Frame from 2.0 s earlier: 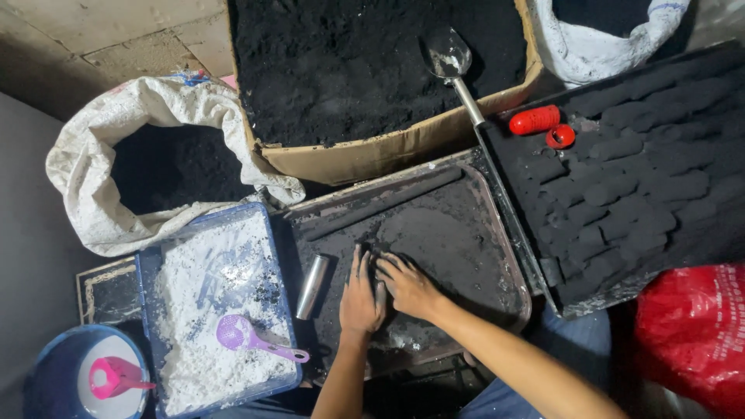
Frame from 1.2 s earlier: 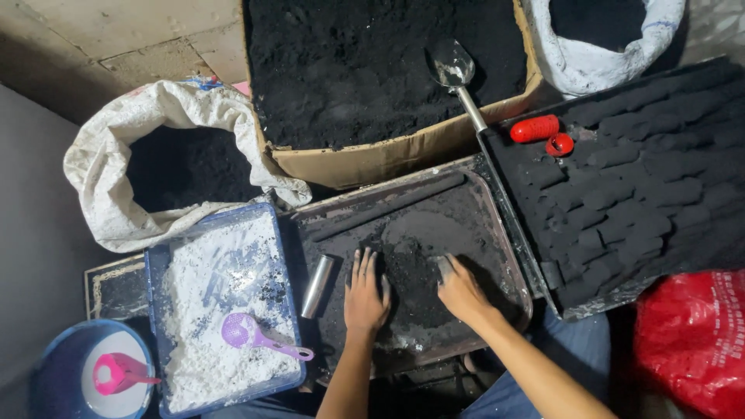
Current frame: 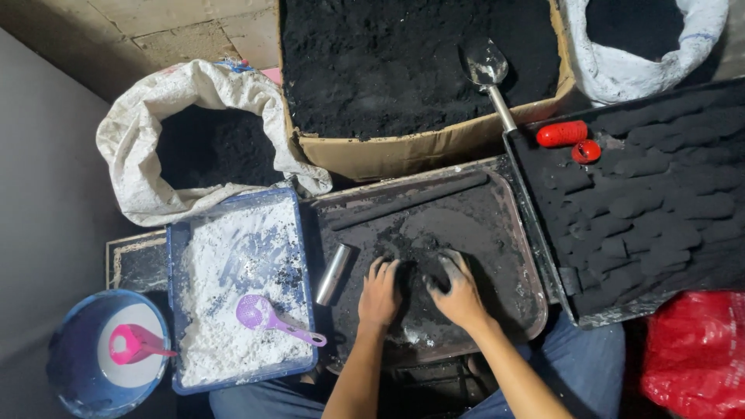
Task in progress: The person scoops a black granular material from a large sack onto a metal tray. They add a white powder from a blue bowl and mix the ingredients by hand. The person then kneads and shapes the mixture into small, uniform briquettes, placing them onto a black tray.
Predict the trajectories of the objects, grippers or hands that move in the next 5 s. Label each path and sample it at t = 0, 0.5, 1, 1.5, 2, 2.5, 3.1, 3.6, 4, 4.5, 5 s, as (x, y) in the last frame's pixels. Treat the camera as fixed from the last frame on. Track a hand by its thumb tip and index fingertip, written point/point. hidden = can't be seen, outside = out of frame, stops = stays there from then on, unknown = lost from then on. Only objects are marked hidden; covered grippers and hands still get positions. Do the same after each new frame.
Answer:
pile of black charcoal mixture: (417, 279) (418, 279) (417, 277) (437, 278) (416, 293) (380, 325) (401, 320) (405, 314) (414, 305) (422, 310) (411, 312)
left hand: (396, 290)/(396, 261) (403, 275)/(392, 253) (401, 276)/(401, 251) (401, 277)/(394, 253) (396, 263)/(407, 254) (358, 313)/(360, 298) (393, 331)/(400, 316) (390, 347)/(375, 318) (412, 358)/(407, 340) (397, 314)/(397, 302) (382, 349)/(387, 300)
right hand: (426, 279)/(438, 258) (414, 293)/(413, 259) (415, 279)/(421, 258) (452, 294)/(485, 281) (422, 333)/(420, 278) (387, 339)/(380, 309) (420, 324)/(408, 321) (435, 323)/(421, 291) (457, 312)/(447, 301) (445, 338)/(436, 296) (415, 347)/(409, 287)

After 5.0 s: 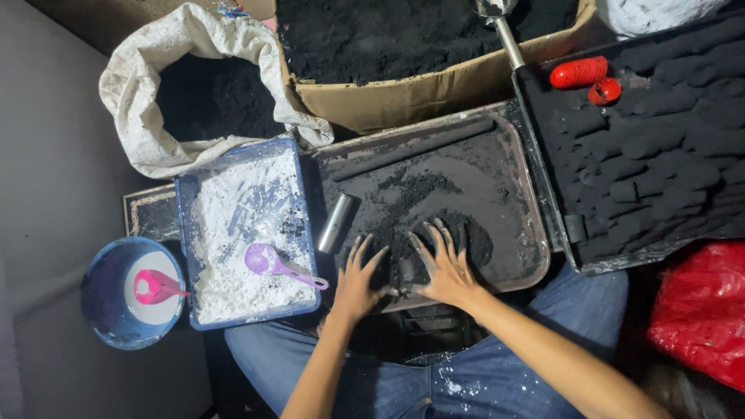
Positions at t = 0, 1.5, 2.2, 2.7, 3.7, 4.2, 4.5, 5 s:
silver metal tube: (335, 223) (335, 223) (335, 223) (335, 223) (341, 210) (339, 181) (361, 149) (355, 150)
pile of black charcoal mixture: (411, 258) (402, 252) (411, 234) (440, 215) (426, 228) (430, 222) (437, 223) (435, 233)
left hand: (382, 292)/(387, 247) (384, 270)/(379, 246) (381, 272)/(360, 248) (437, 215)/(428, 183) (364, 248)/(353, 213) (353, 214)/(344, 167) (369, 172)/(368, 137) (351, 183)/(351, 153)
right hand: (415, 292)/(409, 235) (408, 283)/(412, 229) (393, 236)/(429, 198) (418, 263)/(444, 192) (442, 220)/(450, 202) (463, 226)/(471, 206) (453, 235)/(462, 213) (461, 264)/(468, 241)

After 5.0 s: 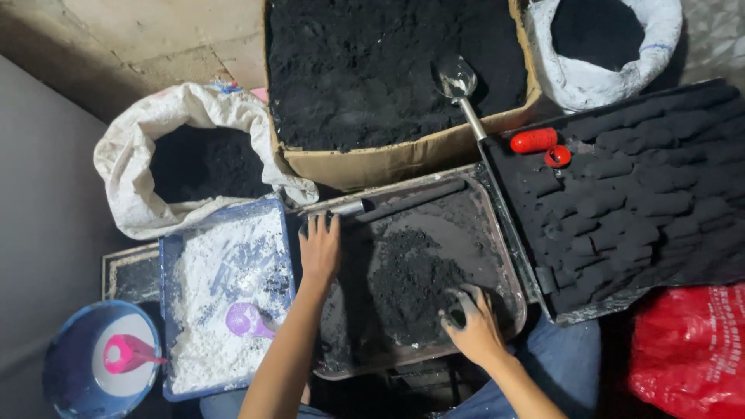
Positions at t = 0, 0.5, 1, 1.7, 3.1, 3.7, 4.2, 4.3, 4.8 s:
pile of black charcoal mixture: (416, 289) (406, 292) (398, 289) (408, 294) (406, 278) (403, 283) (401, 279) (404, 281) (418, 279)
left hand: (334, 243)/(334, 214) (410, 294)/(391, 264) (381, 267)/(374, 257) (401, 355)/(397, 289) (396, 327)/(384, 279) (396, 269)/(380, 243) (386, 269)/(386, 252) (393, 274)/(392, 256) (400, 282)/(397, 262)
right hand: (442, 318)/(448, 295) (391, 314)/(394, 266) (408, 285)/(409, 267) (427, 329)/(415, 282) (415, 331)/(423, 267) (408, 296)/(399, 274) (408, 298)/(407, 265) (404, 296)/(409, 260) (427, 269)/(419, 257)

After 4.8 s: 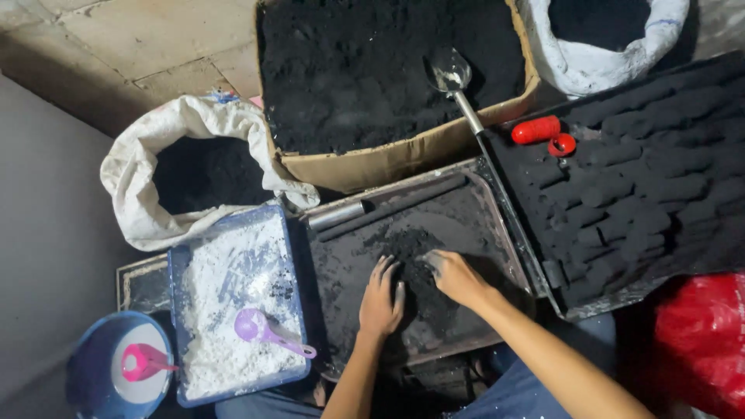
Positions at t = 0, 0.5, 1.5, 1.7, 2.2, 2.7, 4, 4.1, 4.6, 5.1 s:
left hand: (401, 282)/(398, 263) (399, 282)/(397, 266) (397, 281)/(394, 266) (398, 281)/(395, 266) (397, 282)/(394, 265) (396, 282)/(385, 262) (396, 281)/(386, 262) (396, 282)/(386, 263) (385, 283)/(368, 259) (405, 288)/(395, 258)
right hand: (429, 269)/(421, 257) (427, 267)/(432, 250) (432, 253)/(439, 244) (424, 250)/(432, 226) (419, 250)/(423, 236) (405, 249)/(408, 233) (405, 250)/(416, 227) (390, 249)/(398, 231) (386, 269)/(376, 254) (416, 302)/(402, 271)

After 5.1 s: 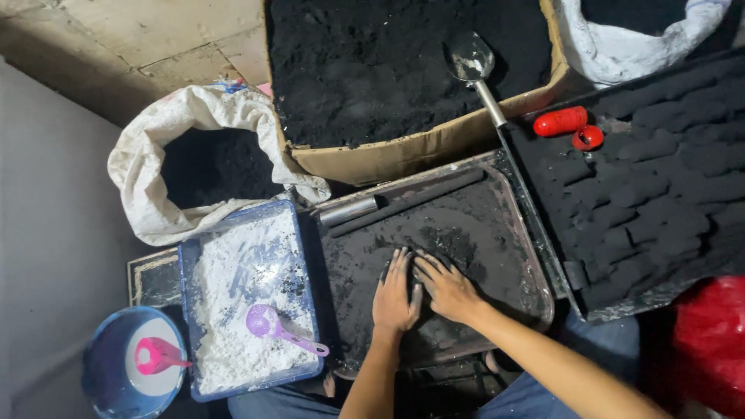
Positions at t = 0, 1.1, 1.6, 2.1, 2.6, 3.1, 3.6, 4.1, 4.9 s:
left hand: (419, 286)/(408, 254) (415, 277)/(407, 281) (415, 279)/(414, 267) (417, 278)/(409, 287) (419, 278)/(412, 253) stops
right hand: (429, 299)/(415, 267) (453, 267)/(450, 247) (448, 275)/(452, 254) (430, 301)/(445, 244) (432, 279)/(418, 260) (428, 261)/(431, 243) (436, 258)/(440, 246) (440, 260)/(446, 253) (450, 268)/(448, 253)

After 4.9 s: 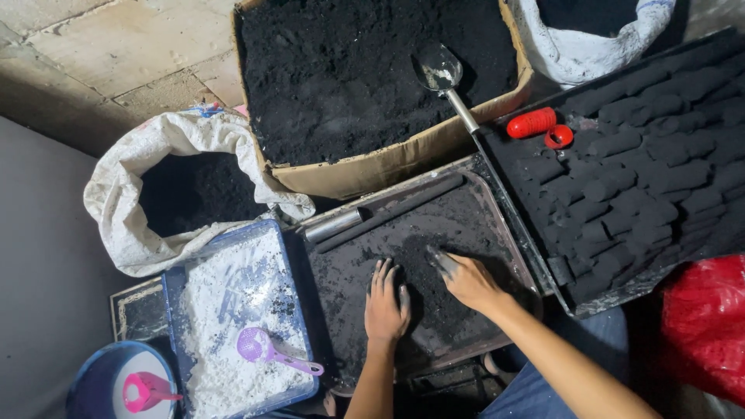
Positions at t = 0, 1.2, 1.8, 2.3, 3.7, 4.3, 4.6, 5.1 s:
right hand: (439, 275)/(435, 260) (409, 285)/(411, 267) (423, 275)/(422, 259) (431, 275)/(433, 262) (437, 265)/(439, 256) (468, 266)/(469, 248) (483, 262)/(485, 248) (437, 262)/(436, 258)

